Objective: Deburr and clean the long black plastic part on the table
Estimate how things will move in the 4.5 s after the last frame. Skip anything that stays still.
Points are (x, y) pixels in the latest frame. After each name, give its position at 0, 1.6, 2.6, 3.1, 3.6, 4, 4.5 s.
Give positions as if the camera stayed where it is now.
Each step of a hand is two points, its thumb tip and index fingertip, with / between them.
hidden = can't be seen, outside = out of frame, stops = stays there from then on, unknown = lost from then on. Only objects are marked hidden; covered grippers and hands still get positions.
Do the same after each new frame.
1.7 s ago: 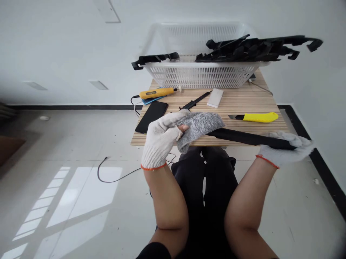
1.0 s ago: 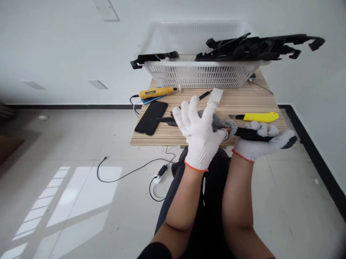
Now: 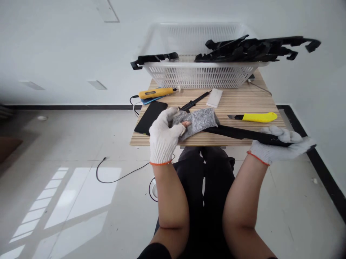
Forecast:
long black plastic part: (230, 132) (225, 126) (212, 110) (200, 116) (192, 118) (202, 114) (206, 117)
gray cloth: (199, 121) (240, 128) (228, 114) (210, 118) (209, 117) (225, 113) (218, 113)
left hand: (184, 124)/(177, 109) (229, 130)/(237, 118) (195, 118)/(189, 101) (189, 107)/(189, 109) (189, 111)/(184, 107) (185, 107)/(184, 105) (179, 108)/(196, 105)
right hand: (314, 145)/(289, 145) (289, 125)/(264, 128) (261, 110)/(252, 108) (232, 109)/(230, 123) (232, 111)/(234, 117) (263, 124)/(265, 134) (210, 119)/(222, 112)

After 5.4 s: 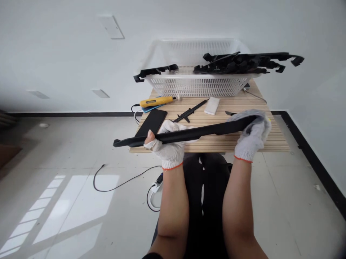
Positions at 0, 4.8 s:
long black plastic part: (189, 134) (190, 122)
gray cloth: (254, 119) (224, 108)
left hand: (147, 130)/(173, 132) (160, 117)/(171, 119)
right hand: (259, 121)/(263, 114) (210, 121)/(251, 107)

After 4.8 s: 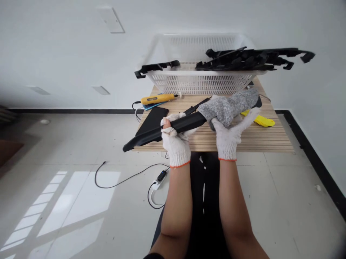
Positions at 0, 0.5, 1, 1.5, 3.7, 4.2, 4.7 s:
long black plastic part: (192, 121) (180, 122) (187, 124) (183, 127) (166, 138) (127, 110) (43, 141)
gray cloth: (228, 107) (215, 108) (228, 115) (222, 114) (258, 121) (242, 109) (229, 112)
left hand: (162, 116)/(174, 117) (157, 116)/(169, 116) (163, 115)/(175, 117) (162, 116)/(174, 118) (172, 145)/(169, 134) (205, 121)/(201, 110) (116, 142)/(101, 135)
right hand: (213, 120)/(256, 107) (227, 126)/(223, 113) (219, 122)/(221, 110) (222, 120)/(221, 107) (236, 122)/(244, 106) (252, 123)/(244, 117) unknown

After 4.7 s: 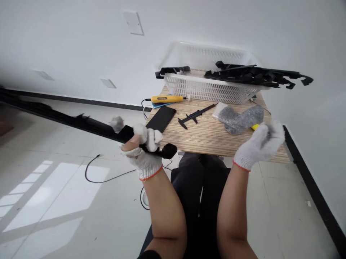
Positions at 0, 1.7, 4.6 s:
long black plastic part: (81, 124) (205, 100) (201, 109)
black caliper: (195, 115) (234, 105) (218, 113)
left hand: (137, 133)/(125, 125) (206, 122)/(206, 134) (203, 123)/(201, 135)

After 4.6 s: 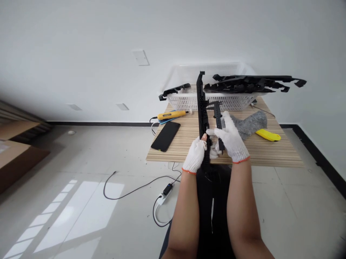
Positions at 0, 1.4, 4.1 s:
long black plastic part: (203, 121) (202, 120) (193, 117)
left hand: (206, 134)/(205, 145) (207, 133)/(206, 144) (193, 130)/(201, 133)
right hand: (215, 131)/(222, 113) (216, 126)/(218, 120) (215, 136)/(215, 133)

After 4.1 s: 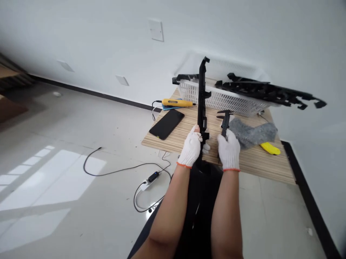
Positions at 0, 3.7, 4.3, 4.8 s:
long black plastic part: (202, 112) (207, 118) (201, 247) outside
black caliper: (225, 128) (222, 139) (223, 136) (223, 136)
left hand: (199, 125)/(206, 130) (203, 128)/(210, 137) (125, 232)/(137, 215) (192, 141)/(193, 127)
right hand: (219, 137)/(219, 133) (225, 146)/(225, 140) unknown

